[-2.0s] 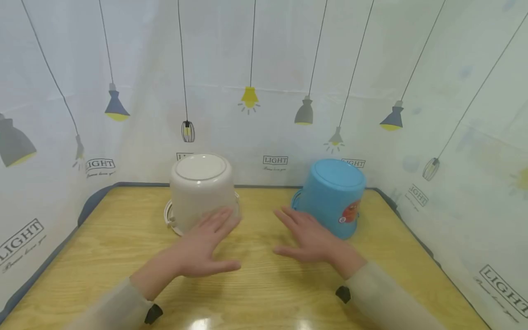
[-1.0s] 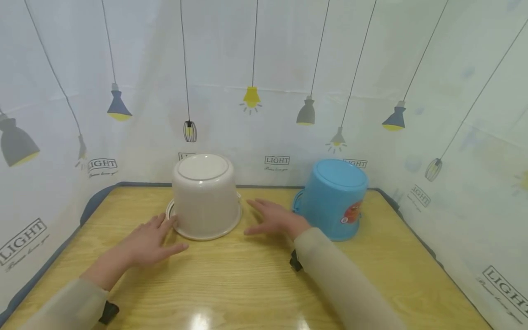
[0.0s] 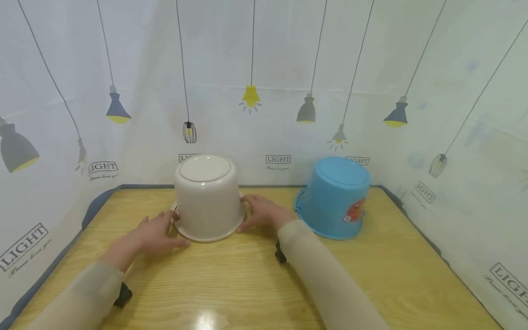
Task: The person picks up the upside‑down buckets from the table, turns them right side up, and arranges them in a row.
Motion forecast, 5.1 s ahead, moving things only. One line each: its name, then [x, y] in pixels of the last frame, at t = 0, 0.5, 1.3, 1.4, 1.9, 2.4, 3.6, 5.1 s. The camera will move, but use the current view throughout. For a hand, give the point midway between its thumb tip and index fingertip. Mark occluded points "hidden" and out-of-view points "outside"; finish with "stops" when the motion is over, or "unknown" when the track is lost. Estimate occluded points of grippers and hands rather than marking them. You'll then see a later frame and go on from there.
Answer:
white plastic bucket: [207, 198] [209, 199] [209, 189] [209, 189] [211, 185] [212, 172] [217, 178] [215, 180]
left hand: [190, 227] [188, 224] [186, 216] [186, 215] [187, 211] [184, 201] [184, 187] [177, 166]
right hand: [240, 211] [242, 215] [243, 207] [243, 206] [245, 203] [248, 196] [258, 180] [258, 169]

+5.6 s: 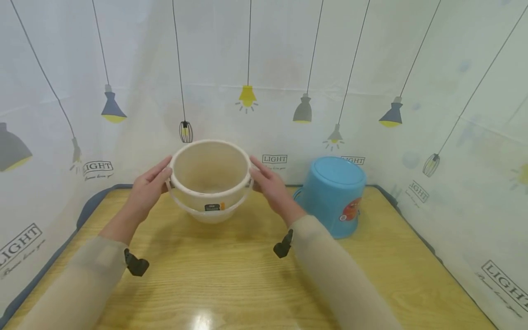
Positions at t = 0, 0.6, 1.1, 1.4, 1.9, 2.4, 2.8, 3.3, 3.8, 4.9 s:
left hand: [176, 161] [176, 159] [175, 160] [174, 161] [173, 162] [162, 156] [187, 154] [243, 185] [275, 207] [294, 216]
right hand: [251, 162] [248, 157] [246, 157] [246, 157] [246, 157] [259, 156] [266, 165] [286, 196] [317, 217] [352, 217]

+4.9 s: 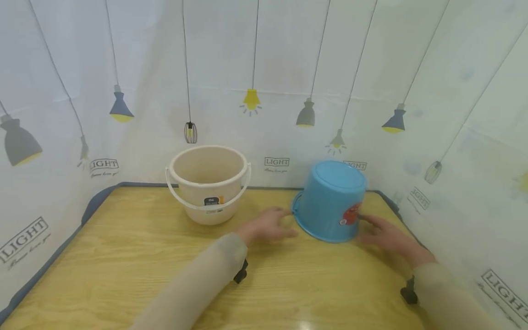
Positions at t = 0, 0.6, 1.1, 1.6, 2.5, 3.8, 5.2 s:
blue plastic bucket: [332, 201] [332, 201] [330, 201] [331, 200] [330, 181] [334, 169] [333, 189]
left hand: [295, 218] [298, 216] [296, 215] [297, 212] [301, 203] [295, 184] [294, 174]
right hand: [353, 222] [349, 222] [346, 223] [347, 223] [360, 205] [368, 189] [370, 179]

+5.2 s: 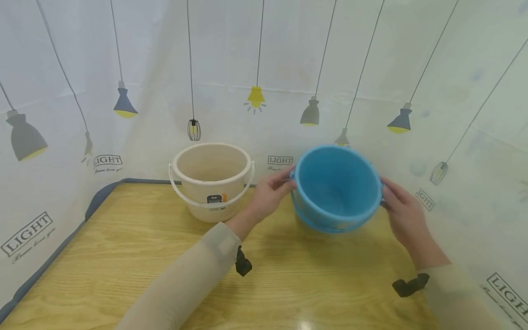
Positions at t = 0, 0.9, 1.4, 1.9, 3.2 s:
blue plastic bucket: [337, 189] [318, 187] [310, 188] stops
left hand: [298, 173] [285, 164] [281, 164] stops
right hand: [375, 180] [351, 168] [343, 168] stops

